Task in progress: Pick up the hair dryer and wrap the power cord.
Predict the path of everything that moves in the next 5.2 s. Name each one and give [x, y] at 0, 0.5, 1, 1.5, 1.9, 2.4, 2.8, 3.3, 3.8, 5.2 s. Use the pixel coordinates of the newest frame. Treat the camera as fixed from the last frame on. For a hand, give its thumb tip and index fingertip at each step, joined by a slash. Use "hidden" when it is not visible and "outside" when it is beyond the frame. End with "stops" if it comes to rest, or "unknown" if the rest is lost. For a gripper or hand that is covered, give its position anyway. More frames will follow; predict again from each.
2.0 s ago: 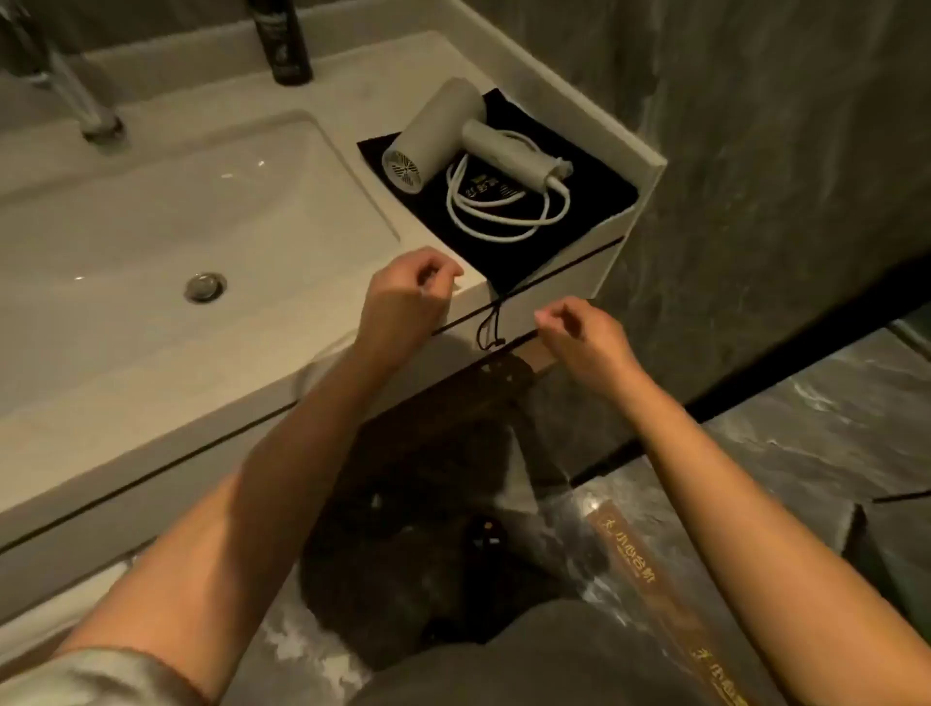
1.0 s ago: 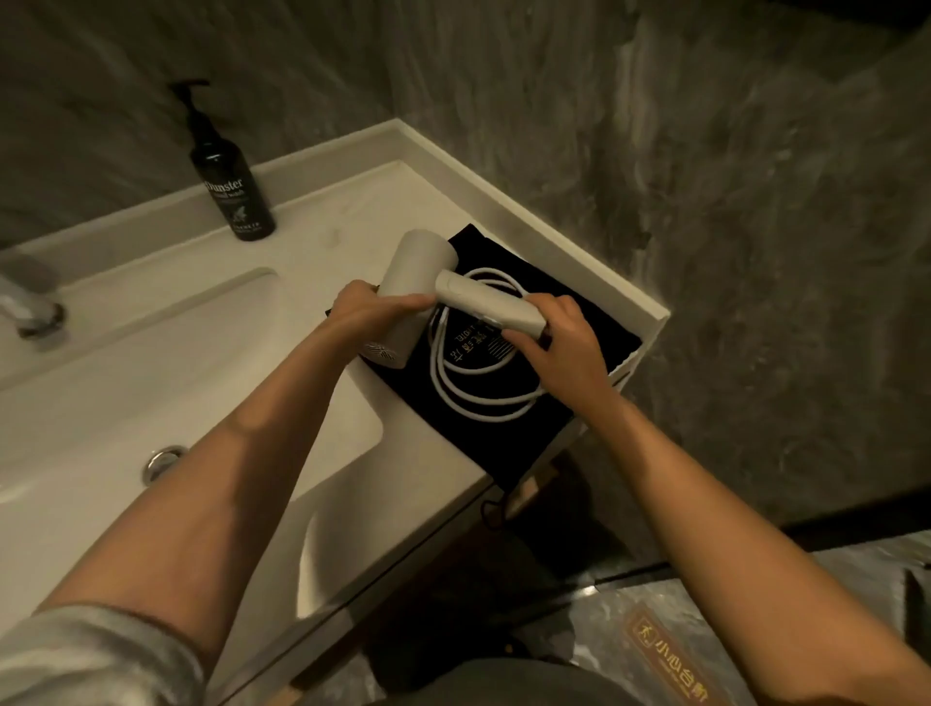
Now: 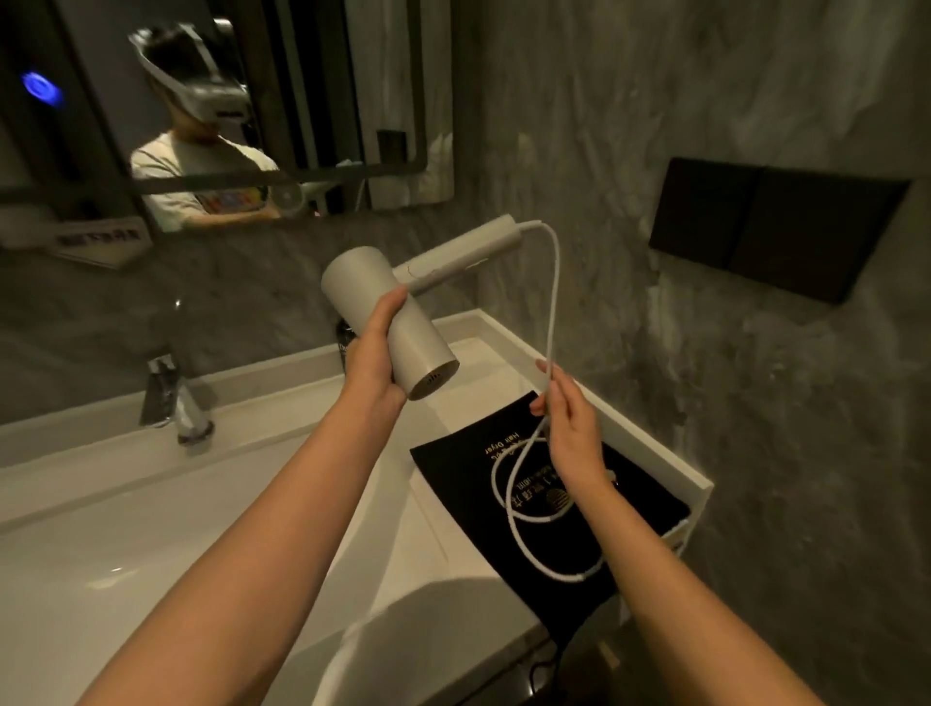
white hair dryer with cord: [407, 298] [353, 231] [387, 276] [376, 226] [367, 258] [394, 249] [362, 233] [433, 255] [384, 186] [359, 156]
left hand: [407, 287]/[401, 311] [373, 237]/[317, 237] [380, 297]/[373, 269] [383, 229]/[368, 242] [385, 276]/[327, 225] [385, 262]/[387, 251] [386, 241]/[314, 218] [423, 268]/[413, 227] [392, 194]/[374, 201] [361, 161]/[347, 180]
right hand: [553, 384]/[540, 362] [472, 295]/[456, 278] [470, 216]/[452, 209] [448, 272]/[429, 256] [496, 223]/[478, 215] [477, 253]/[466, 269] [469, 321]/[450, 318] [524, 187]/[514, 189] [482, 269]/[465, 297] [450, 215]/[435, 248]

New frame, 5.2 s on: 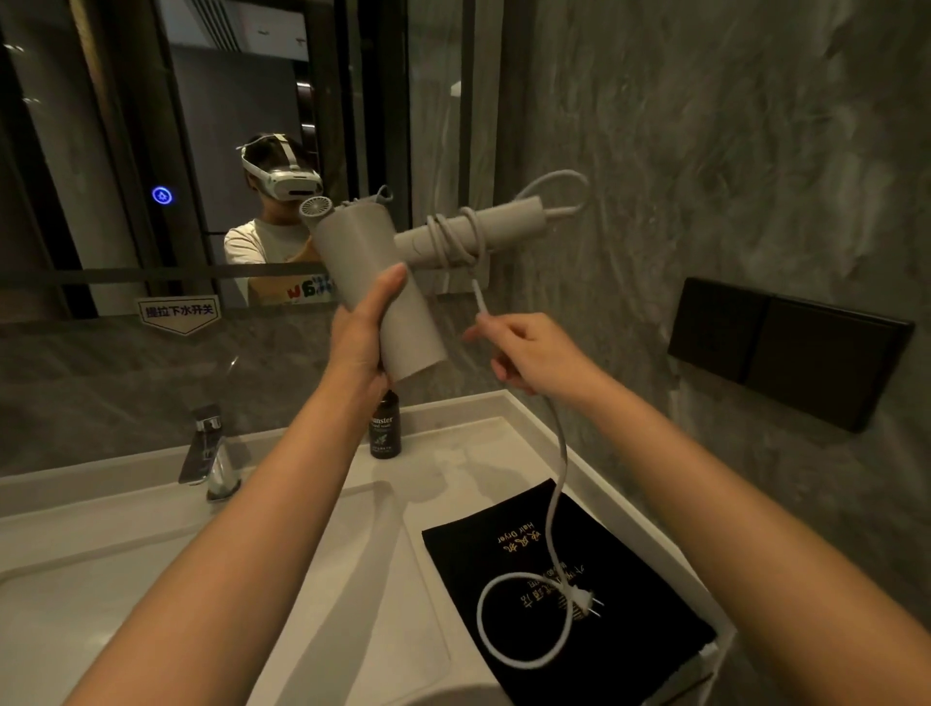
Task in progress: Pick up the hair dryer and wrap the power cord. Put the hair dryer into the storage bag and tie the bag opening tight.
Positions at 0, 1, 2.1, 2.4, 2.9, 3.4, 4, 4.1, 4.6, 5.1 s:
white hair dryer with cord: [404, 266] [418, 262] [440, 318] [412, 286] [419, 356] [412, 316] [437, 392] [439, 389] [448, 398] [509, 535]
left hand: [405, 273]/[393, 281] [416, 278]/[421, 269] [424, 339]/[439, 315] [421, 294]/[389, 282] [413, 373]/[409, 327] [412, 324]/[400, 321] [426, 402]/[433, 381] [424, 400]/[441, 393] [443, 398]/[455, 408] [497, 449]/[468, 404]
right hand: [479, 319]/[463, 345] [505, 285]/[490, 313] [537, 354]/[544, 362] [513, 376]/[510, 389] [544, 323]/[535, 321] [516, 367]/[520, 383] [564, 360]/[559, 365] [563, 364]/[556, 371] [552, 351]/[545, 346] [530, 439]/[516, 422]

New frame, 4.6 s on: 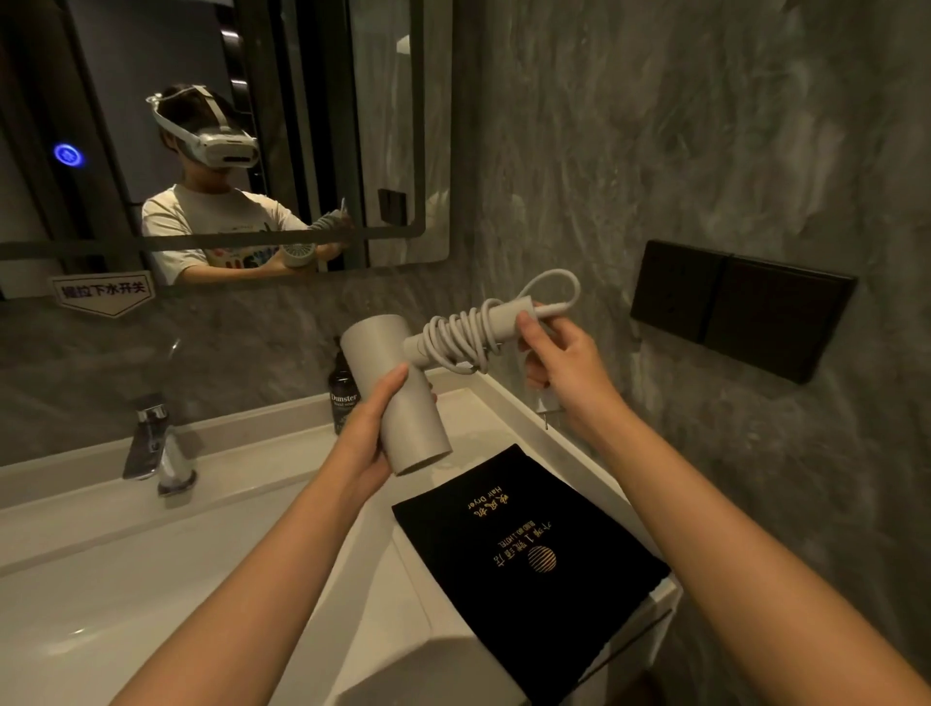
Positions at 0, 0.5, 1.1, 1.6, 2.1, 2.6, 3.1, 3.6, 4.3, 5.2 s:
white hair dryer with cord: [416, 371] [485, 503] [513, 533] [513, 534] [513, 536] [515, 533] [512, 533] [518, 535] [514, 523] [507, 539]
left hand: [411, 371]/[423, 381] [469, 420]/[437, 377] [528, 478]/[528, 430] [527, 478]/[528, 437] [527, 475]/[522, 435] [536, 459]/[523, 418] [530, 437]/[523, 423] [530, 433]/[534, 408] [535, 417]/[537, 408] [523, 407]/[527, 420]
right hand: [522, 317]/[514, 313] [502, 408]/[487, 391] [541, 463]/[535, 446] [588, 432]/[569, 436] [544, 450]/[556, 445] [531, 435]/[555, 443] [547, 439]/[555, 441] [538, 425]/[549, 427] [537, 417]/[538, 407] [513, 438]/[545, 422]

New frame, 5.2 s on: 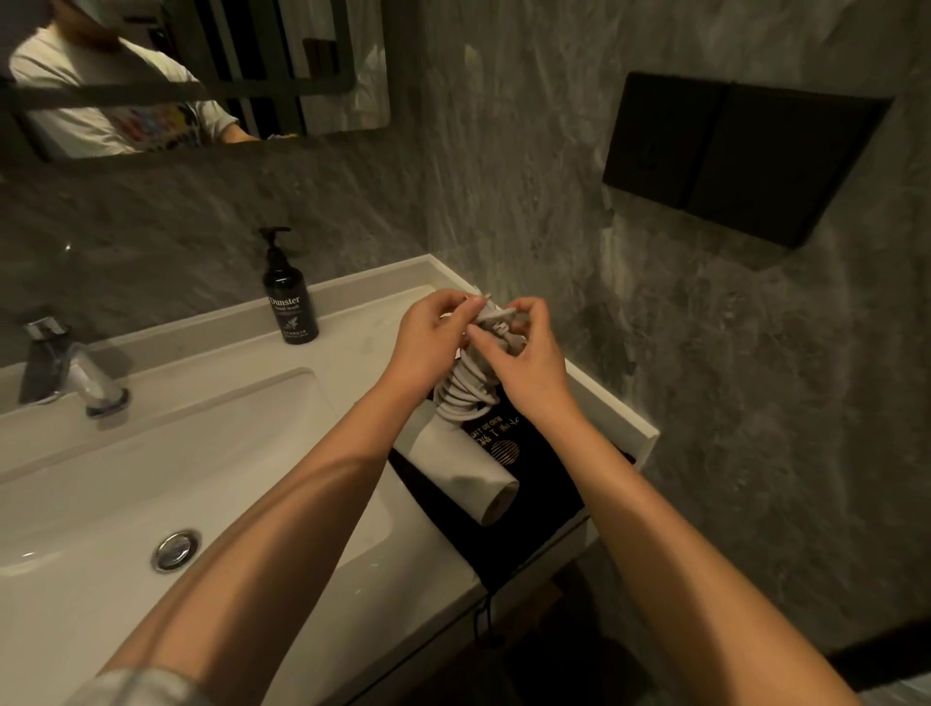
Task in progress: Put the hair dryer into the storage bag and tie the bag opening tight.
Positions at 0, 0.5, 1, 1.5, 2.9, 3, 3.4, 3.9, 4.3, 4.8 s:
white hair dryer with cord: [463, 437] [471, 417] [473, 417] [480, 416] [481, 409] [497, 415] [566, 452] [636, 500] [625, 523] [569, 607]
black drawstring storage bag: [502, 477] [502, 477] [502, 477] [502, 477] [502, 477] [502, 477] [502, 477] [502, 477] [492, 460] [504, 468]
left hand: [477, 297]/[482, 311] [460, 293]/[467, 297] [473, 299]/[477, 299] [478, 408]/[430, 351] [496, 391]/[482, 363] [515, 402]/[498, 377] [579, 394]/[557, 391] [542, 568]/[504, 527] [490, 508]/[488, 506] [474, 482]/[469, 467]
right hand: [466, 331]/[502, 312] [465, 345]/[481, 315] [485, 295]/[479, 301] [496, 315]/[500, 312] [504, 469]/[537, 453] [504, 483]/[538, 448] [571, 543]/[590, 505] [643, 569]/[642, 542] [641, 600]/[630, 566] [621, 676]/[611, 683]

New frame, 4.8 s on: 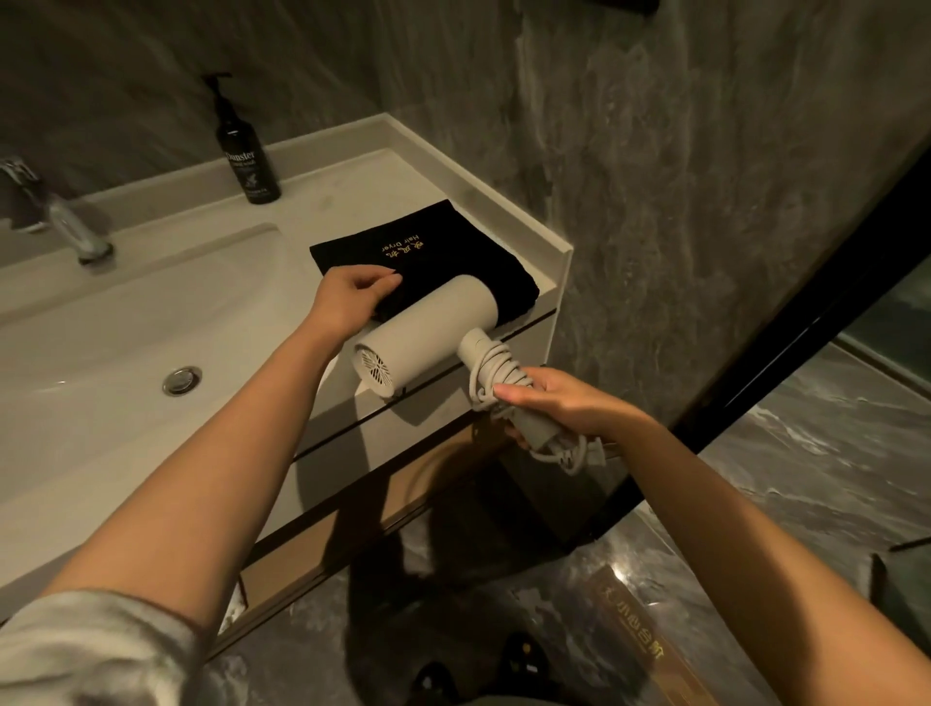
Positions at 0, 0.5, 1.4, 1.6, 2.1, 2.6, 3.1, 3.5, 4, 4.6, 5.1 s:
white hair dryer with cord: [458, 346] [469, 300] [460, 302] [462, 302] [457, 306] [462, 315] [458, 311] [453, 244] [369, 134] [347, 99] hidden
black drawstring storage bag: [422, 265] [417, 262] [411, 263] [410, 257] [408, 259] [406, 265] [403, 263] [412, 242] [385, 182] [364, 170] [348, 163]
left hand: [396, 276]/[396, 270] [393, 270]/[398, 261] [432, 302]/[417, 261] [432, 273]/[446, 258] [410, 306]/[409, 277] [401, 348]/[366, 319] [402, 328]/[411, 329] [396, 259]/[419, 254] [304, 133]/[317, 131] [237, 57]/[243, 83] [232, 48]/[239, 74]
right hand: [493, 389]/[489, 397] [475, 328]/[476, 354] [468, 349]/[488, 338] [471, 342]/[486, 332] [448, 327]/[474, 306] [454, 336]/[478, 314] [492, 297]/[492, 300] [500, 246]/[491, 251] [468, 98]/[459, 109] [444, 40]/[443, 56] [232, 100]/[220, 27]

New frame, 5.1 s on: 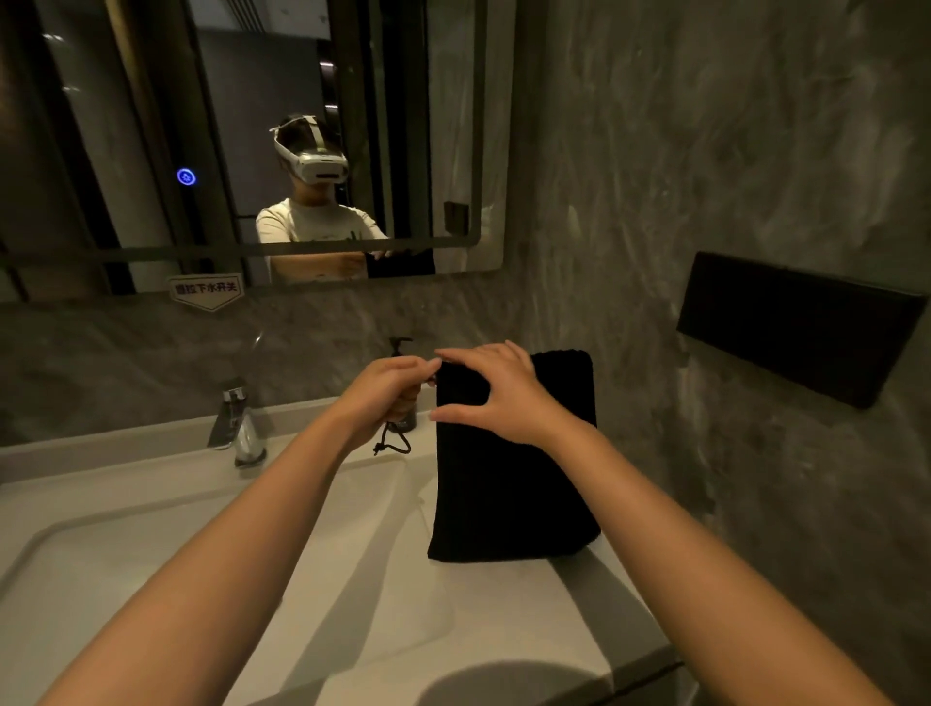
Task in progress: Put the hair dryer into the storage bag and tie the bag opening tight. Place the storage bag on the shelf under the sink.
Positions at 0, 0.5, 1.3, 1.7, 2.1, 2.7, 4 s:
black drawstring storage bag: [512, 463] [512, 475] [519, 482] [522, 480] [521, 485] [510, 476] [490, 501]
left hand: [440, 362]/[442, 385] [388, 338]/[388, 362] [487, 419]/[496, 386] [474, 378]/[484, 384] [468, 377]/[480, 381] [471, 404]/[467, 384] [484, 500]/[456, 491]
right hand: [431, 408]/[437, 349] [433, 373]/[432, 367] [484, 390]/[484, 396] [488, 392]/[488, 396] [480, 433]/[489, 404] [512, 408]/[525, 397] [500, 545]/[491, 531]

